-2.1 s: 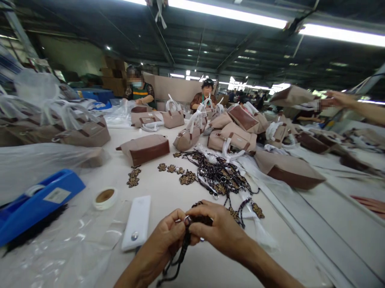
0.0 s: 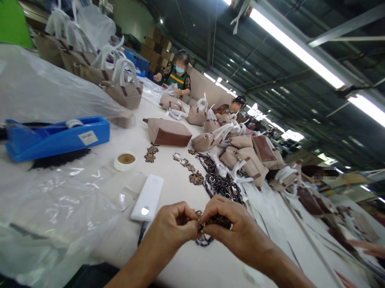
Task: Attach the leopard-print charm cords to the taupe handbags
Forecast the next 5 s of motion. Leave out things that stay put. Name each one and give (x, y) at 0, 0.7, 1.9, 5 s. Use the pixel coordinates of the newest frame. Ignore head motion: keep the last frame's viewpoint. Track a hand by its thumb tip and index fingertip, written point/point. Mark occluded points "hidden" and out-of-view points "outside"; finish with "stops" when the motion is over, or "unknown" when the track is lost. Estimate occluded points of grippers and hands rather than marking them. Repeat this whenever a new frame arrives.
leopard-print charm with black braided cord and ring: (205, 226) (205, 225) (189, 215) (189, 215)
left hand: (198, 225)/(198, 226) (196, 224)/(194, 224) (146, 215)/(157, 193) unknown
right hand: (205, 225)/(203, 227) (205, 222)/(199, 222) (210, 202)/(206, 195) unknown

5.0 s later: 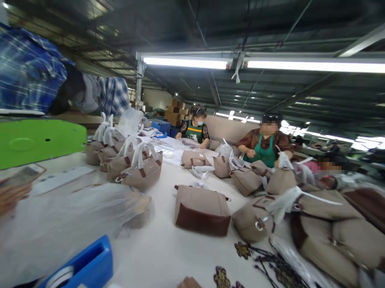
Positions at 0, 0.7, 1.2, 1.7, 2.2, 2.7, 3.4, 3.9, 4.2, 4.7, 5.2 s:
taupe handbag with white-wrapped handles: (203, 210) (203, 210) (201, 207) (206, 212) (222, 236) (224, 236) (211, 268) outside outside outside outside
small bunch of leopard-print charms: hidden (167, 265) (152, 274) stops

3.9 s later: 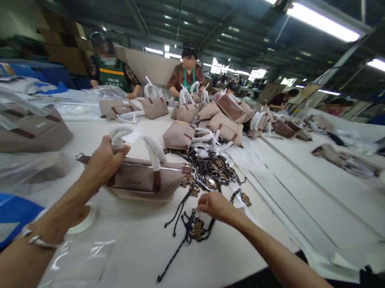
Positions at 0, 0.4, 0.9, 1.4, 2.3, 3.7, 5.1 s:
leopard-print charm with black braided cord and ring: (196, 228) (199, 226) (173, 223) (171, 205) (162, 215) (140, 220) (141, 216)
taupe handbag with white-wrapped handles: (137, 175) (142, 184) (136, 185) (131, 186) (113, 207) (101, 214) (101, 214)
right hand: (198, 205)/(198, 204) (200, 215)/(197, 213) (173, 213)/(175, 207) (168, 190)/(173, 187) (167, 201)/(171, 197) (146, 214)/(149, 200) (149, 201)/(155, 205)

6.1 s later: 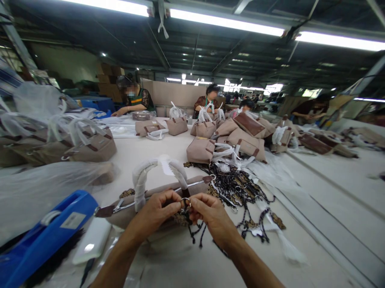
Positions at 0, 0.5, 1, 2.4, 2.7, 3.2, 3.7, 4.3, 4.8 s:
leopard-print charm with black braided cord and ring: (184, 214) (180, 219) (186, 216) (180, 222) (184, 217) (185, 217) (183, 219) (182, 225) (180, 218)
left hand: (184, 202)/(182, 207) (183, 201)/(179, 207) (184, 207)/(186, 201) (178, 200)/(180, 198) (182, 207)/(182, 209) (181, 205)/(181, 208) (181, 204)/(180, 206) (182, 208)/(182, 207) (182, 199)/(178, 203)
right hand: (191, 199)/(188, 205) (189, 204)/(187, 207) (187, 209)/(189, 210) (186, 210)/(184, 214) (189, 208)/(189, 210) (190, 207)/(189, 211) (188, 207)/(184, 210) (185, 208)/(182, 211) (180, 212)/(183, 206)

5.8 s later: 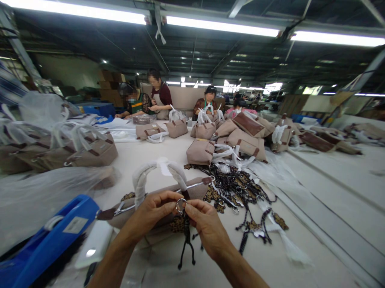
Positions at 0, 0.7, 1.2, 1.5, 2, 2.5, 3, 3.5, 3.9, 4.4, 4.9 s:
leopard-print charm with black braided cord and ring: (182, 222) (185, 217) (190, 207) (190, 203) (188, 206) (186, 203) (185, 204) (181, 206) (183, 208) (178, 207) (182, 206)
left hand: (179, 204)/(183, 200) (180, 193)/(180, 194) (186, 189)/(184, 191) (184, 180)/(183, 183) (184, 185)/(182, 186) (185, 185)/(183, 183) (186, 191)/(184, 189) (185, 192)/(184, 187) (183, 197)/(183, 191) (184, 190)/(182, 188) (183, 189)/(187, 187)
right hand: (186, 207)/(182, 207) (196, 199)/(191, 200) (196, 189)/(196, 195) (194, 185)/(196, 192) (192, 185)/(195, 191) (188, 184)/(191, 189) (184, 186)/(188, 187) (180, 191)/(183, 190) (180, 179)/(184, 180) (182, 187)/(186, 190) (186, 191)/(186, 191)

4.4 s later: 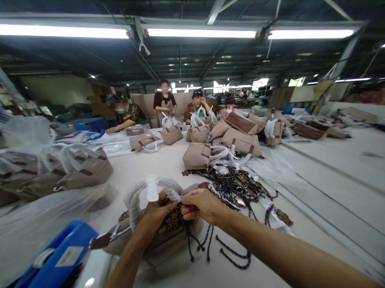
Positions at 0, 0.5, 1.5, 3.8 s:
leopard-print charm with black braided cord and ring: (177, 221) (181, 219) (178, 229) (190, 226)
taupe handbag with white-wrapped handles: (150, 236) (153, 232) (155, 227) (171, 218)
left hand: (181, 202)/(179, 199) (180, 200)/(184, 197) (184, 198)/(182, 206) (174, 224)/(171, 217)
right hand: (179, 199)/(183, 201) (183, 202)/(184, 202) (185, 214)/(191, 214) (290, 234)/(290, 231)

